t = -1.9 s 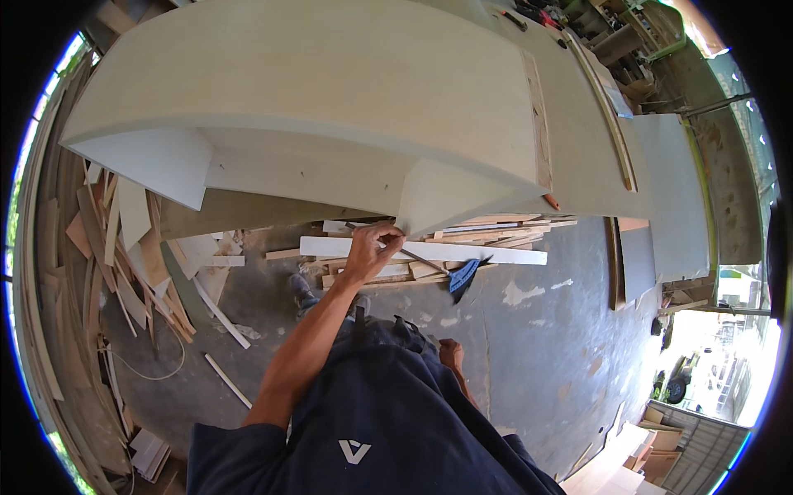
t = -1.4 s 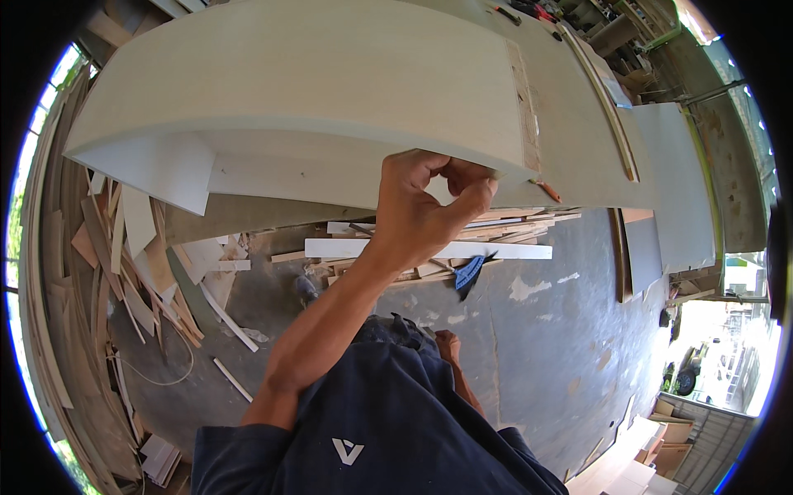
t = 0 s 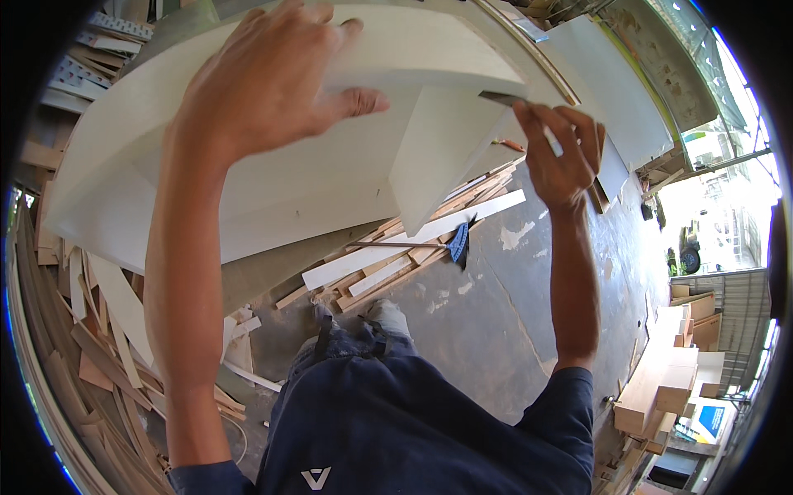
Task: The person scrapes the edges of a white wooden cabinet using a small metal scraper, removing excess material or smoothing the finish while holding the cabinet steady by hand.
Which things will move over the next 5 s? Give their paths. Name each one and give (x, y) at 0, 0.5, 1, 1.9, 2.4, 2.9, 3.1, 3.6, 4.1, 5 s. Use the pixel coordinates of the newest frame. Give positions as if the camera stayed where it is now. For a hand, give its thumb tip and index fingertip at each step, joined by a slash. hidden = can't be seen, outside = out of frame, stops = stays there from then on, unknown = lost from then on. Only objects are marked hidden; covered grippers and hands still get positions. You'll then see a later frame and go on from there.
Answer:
white wooden cabinet: (291, 142) (291, 134) (289, 121) (287, 124) (285, 124) (288, 122) (287, 122) (288, 122) (278, 125) (286, 148)
small metal scraper: (503, 99) (442, 146) (405, 242) (424, 193) (413, 243) (419, 236) (419, 242) (446, 127) (429, 189) (387, 229)
left hand: (360, 90)/(350, 22) (354, 37)/(333, 5) (344, 28)/(334, 3) (339, 28)/outside (339, 34)/(330, 5) (345, 40)/(340, 8) (338, 41)/(335, 9) (341, 42)/(340, 7) (343, 47)/(338, 14) (336, 110)/(389, 59)
right hand: (522, 119)/(518, 106) (456, 160)/(446, 148) (414, 254)/(409, 246) (437, 217)/(431, 200) (420, 253)/(416, 245) (426, 264)/(425, 248) (426, 263)/(425, 255) (459, 150)/(458, 139) (433, 217)/(430, 210) (380, 251)/(382, 248)

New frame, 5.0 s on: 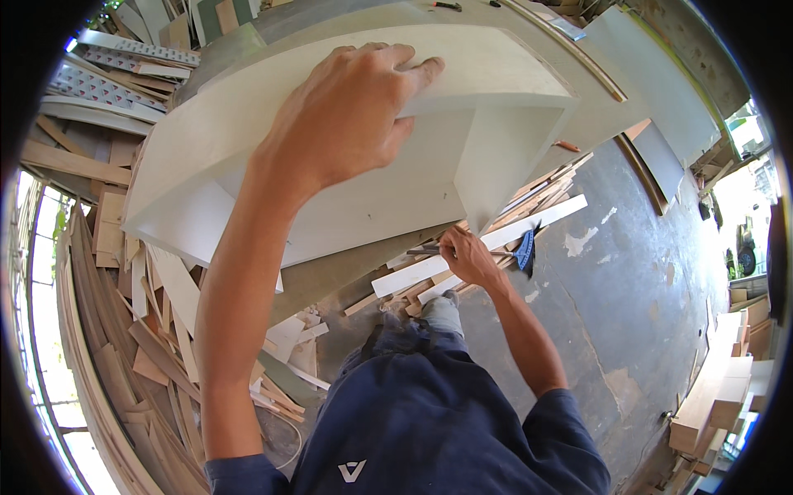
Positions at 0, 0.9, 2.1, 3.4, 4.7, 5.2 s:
white wooden cabinet: (353, 148) (304, 192) (296, 195) (311, 216) (284, 207) (300, 212)
small metal scraper: (451, 231) (433, 299) (497, 184) (312, 324) (344, 333) (325, 316)
left hand: (395, 113)/(434, 66) (612, 475)/(672, 437) (253, 307)/(241, 303) (157, 332)/(120, 297) (241, 319)/(217, 299) (314, 317)/(308, 316)
right hand: (445, 252)/(447, 250) (442, 301)/(441, 298) (497, 193)/(496, 187) (308, 324)/(311, 321) (340, 319)/(339, 323) (328, 323)/(328, 317)

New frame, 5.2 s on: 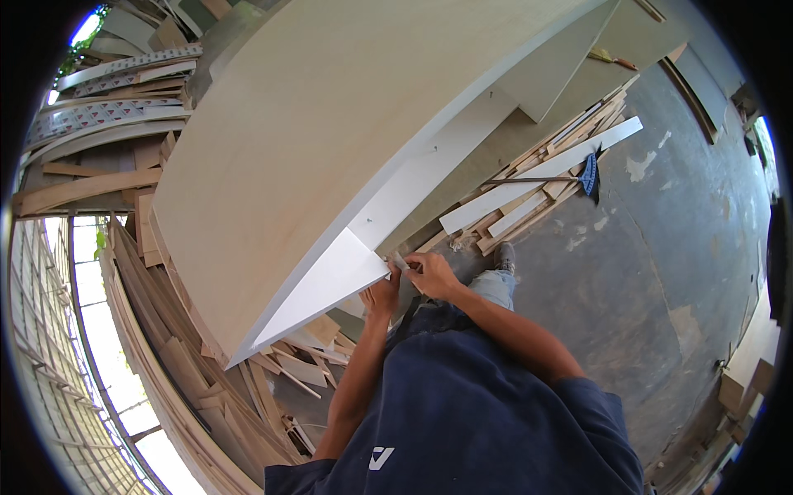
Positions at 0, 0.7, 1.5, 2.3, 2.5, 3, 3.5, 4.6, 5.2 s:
white wooden cabinet: (359, 155) (370, 146) (356, 160) (348, 156) (350, 155) (341, 151) (330, 160) (335, 156) (344, 157)
small metal scraper: (403, 262) (399, 263) (393, 263) (388, 263) (393, 265) (425, 260) (389, 269) (391, 266) (381, 270)
left hand: (391, 265)/(383, 264) (372, 293)/(360, 280) (372, 294)/(364, 276) (375, 288)/(366, 276) (383, 279)/(369, 268) (390, 275)/(371, 261) (370, 291)/(360, 277) (369, 292)/(363, 278) (383, 288)/(366, 273)
right hand: (407, 269)/(406, 263) (403, 268)/(399, 259) (397, 272)/(391, 262) (395, 272)/(387, 264) (400, 273)/(394, 265) (425, 271)/(425, 261) (388, 277)/(390, 271) stops

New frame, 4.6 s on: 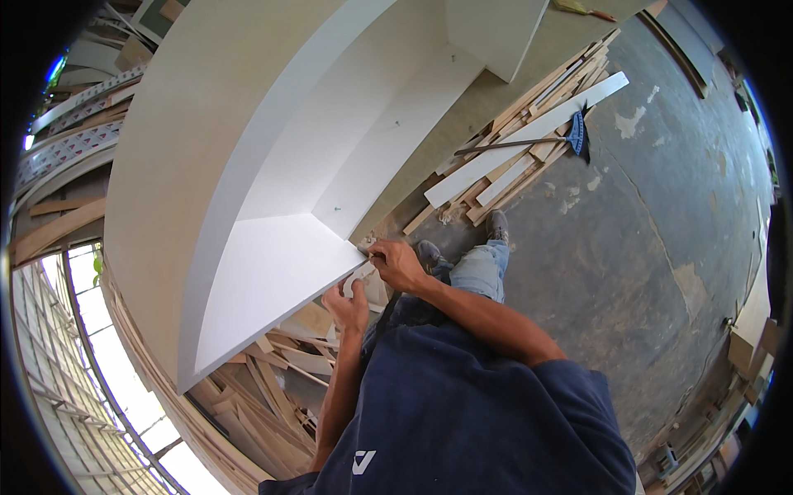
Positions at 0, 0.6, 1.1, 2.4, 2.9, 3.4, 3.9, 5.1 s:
white wooden cabinet: (297, 148) (303, 149) (302, 113) stops
small metal scraper: (370, 252) (360, 258) (381, 236) (284, 313) (362, 319) (192, 310) (305, 256) (383, 231)
left hand: (353, 282)/(345, 267) (364, 276)/(345, 264) (215, 332)/(141, 363) (258, 355)/(161, 296) (394, 262)/(333, 260) (418, 256)/(370, 241) (425, 267)/(390, 236) (377, 320)/(359, 307)
right hand: (373, 260)/(369, 256) (369, 265)/(365, 257) (384, 241)/(379, 230) (286, 304)/(275, 279) (364, 327)/(337, 267) (214, 318)/(181, 312) (326, 272)/(306, 260) (391, 241)/(384, 234)

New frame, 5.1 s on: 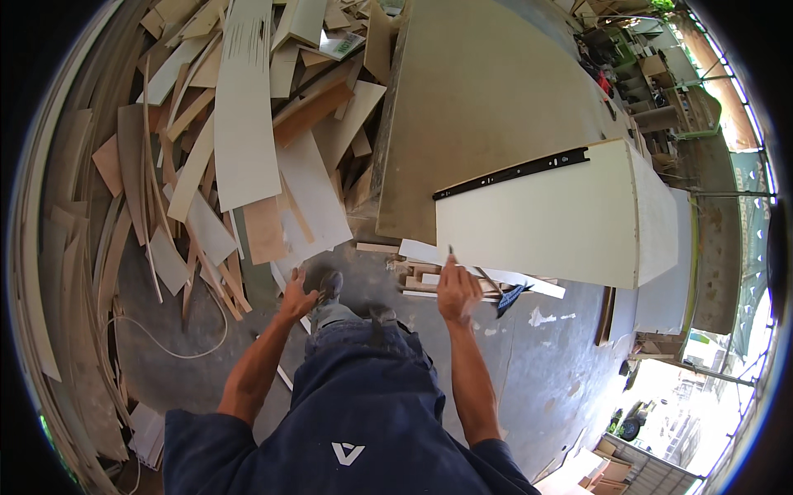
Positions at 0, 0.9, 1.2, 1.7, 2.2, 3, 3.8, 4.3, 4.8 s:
small metal scraper: (451, 254) (563, 323) (603, 299) (558, 272) (532, 260) (437, 251) (499, 283) (557, 314) (477, 257)
left hand: (315, 295)/(300, 269) (520, 301)/(534, 267) (468, 290)/(483, 259) (466, 292)/(484, 257) (467, 293)/(482, 257) (393, 294)/(393, 245) (526, 294)/(526, 260) (424, 284)/(436, 254) (388, 289)/(404, 250)
right hand: (448, 264)/(450, 256) (549, 329)/(562, 319) (602, 313)/(618, 301) (563, 292)/(576, 272) (538, 286)/(551, 258) (442, 274)/(444, 249) (464, 316)/(468, 300) (551, 325)/(568, 312) (483, 275)/(487, 253)

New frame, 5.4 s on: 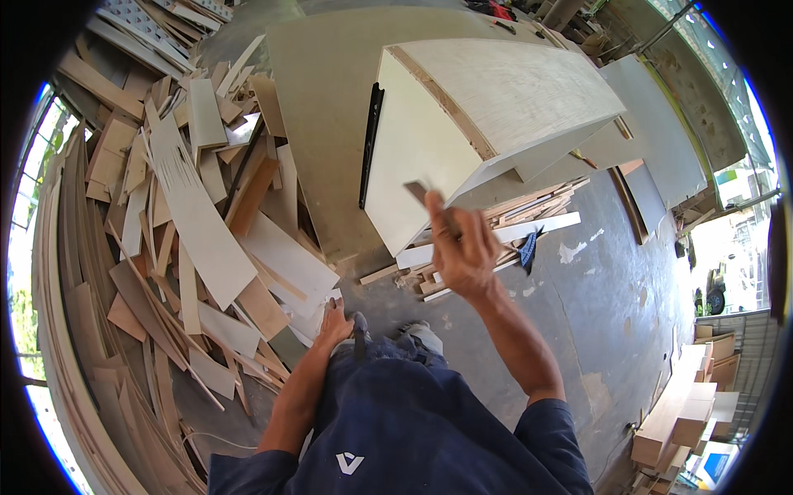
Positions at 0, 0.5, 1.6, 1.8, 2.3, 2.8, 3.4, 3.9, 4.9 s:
small metal scraper: (424, 198) hidden (418, 208) (398, 241) (391, 271) (501, 241) (413, 222) (424, 199) (396, 252)
left hand: (350, 321)/(338, 296) (449, 251)/(392, 196) (406, 304)/(389, 276) (363, 318)/(353, 301) (402, 261)/(362, 216) (440, 254)/(399, 232) (415, 269)/(394, 236) (416, 271)/(390, 241) (373, 307)/(348, 271)
right hand: (439, 227)/(430, 195) (400, 291)/(397, 280) (440, 231)/(425, 203) (418, 256)/(403, 233) (399, 282)/(392, 271) (493, 262)/(497, 241) (439, 239)/(423, 202) (458, 218)/(434, 183) (414, 263)/(392, 246)

